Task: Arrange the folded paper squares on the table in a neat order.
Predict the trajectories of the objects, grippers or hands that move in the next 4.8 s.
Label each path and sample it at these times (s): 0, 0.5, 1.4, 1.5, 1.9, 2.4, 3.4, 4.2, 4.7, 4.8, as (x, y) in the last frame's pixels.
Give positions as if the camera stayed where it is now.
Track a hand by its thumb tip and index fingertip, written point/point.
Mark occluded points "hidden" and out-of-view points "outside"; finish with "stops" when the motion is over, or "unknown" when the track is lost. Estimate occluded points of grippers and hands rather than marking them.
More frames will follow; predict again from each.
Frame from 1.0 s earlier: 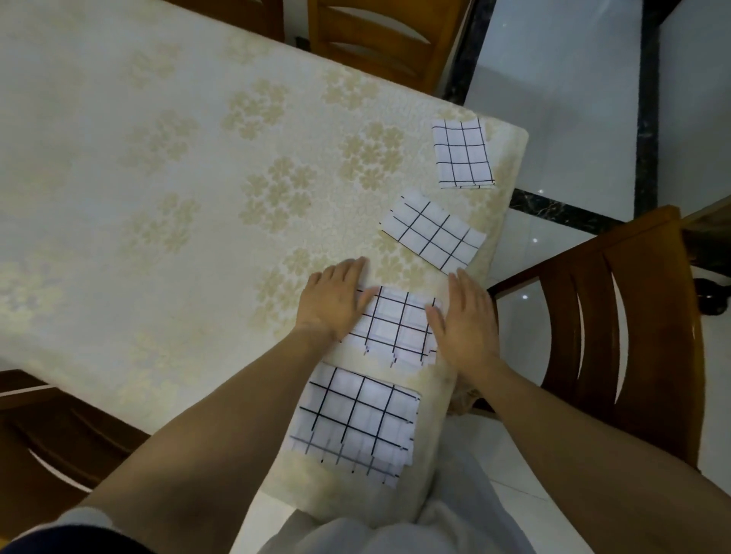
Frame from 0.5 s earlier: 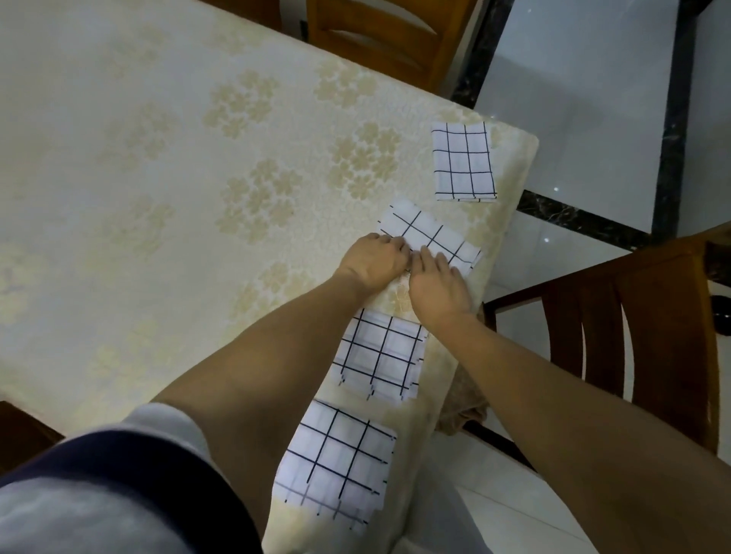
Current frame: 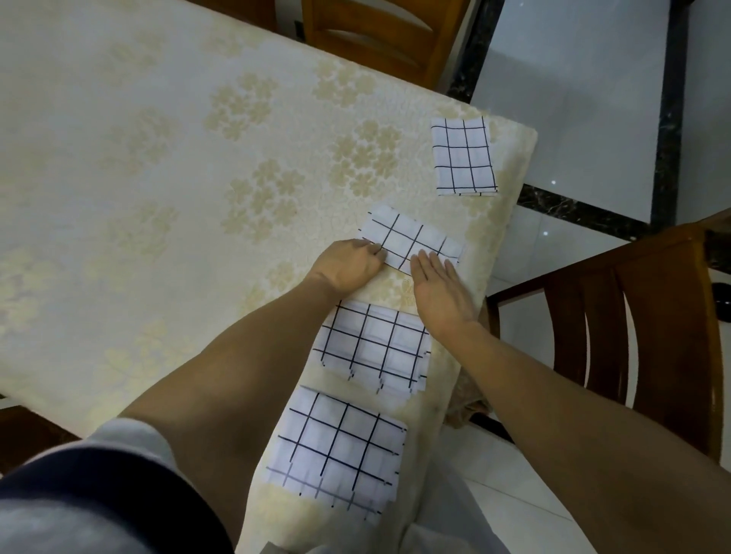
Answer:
folded white square with black grid: (410, 244) (399, 255) (405, 262) stops
folded white square with black grid: (464, 155) (464, 155) (464, 155) (464, 155) (464, 155) (468, 152) (444, 167) (426, 186) (428, 192) (428, 193)
left hand: (363, 258)/(373, 250) (354, 271)/(370, 259) (394, 257)/(387, 224) (388, 255)/(382, 221) (373, 229)/(365, 197) (423, 178)/(431, 150) (423, 185)/(429, 177) (389, 197)/(415, 176) (415, 190)/(412, 176) (413, 180)/(415, 161)
right hand: (433, 290)/(420, 247) (434, 297)/(418, 257) (411, 268)/(434, 234) (419, 269)/(444, 235) (438, 247)/(459, 223) (437, 188)/(458, 173) (446, 198)/(443, 164) (464, 224)/(451, 181) (443, 194)/(457, 178) (441, 183)/(452, 163)

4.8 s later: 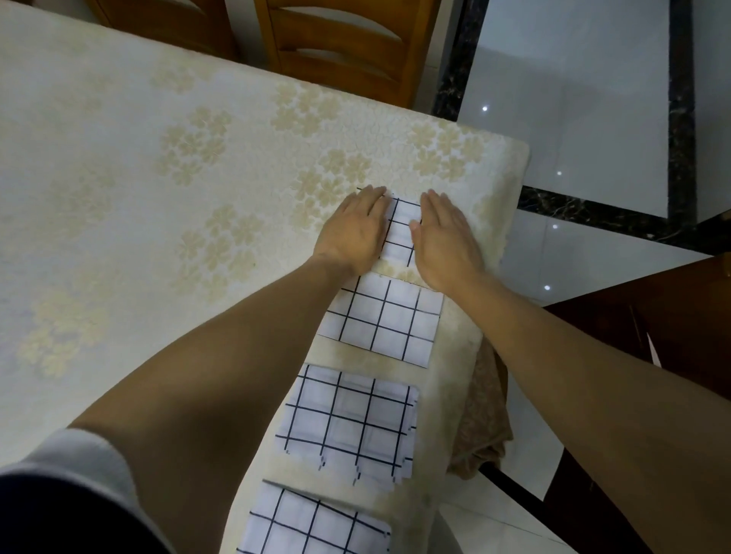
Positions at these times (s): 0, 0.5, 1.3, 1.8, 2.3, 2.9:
left hand: (383, 219)/(385, 195) (393, 225)/(389, 190) (377, 255)/(377, 221) (333, 253)/(315, 213) (317, 409)/(303, 361) (287, 519)/(265, 466)
right hand: (415, 221)/(428, 195) (404, 233)/(430, 198) (390, 248)/(412, 213) (390, 281)/(417, 237) (344, 430)/(379, 371) outside/(353, 496)

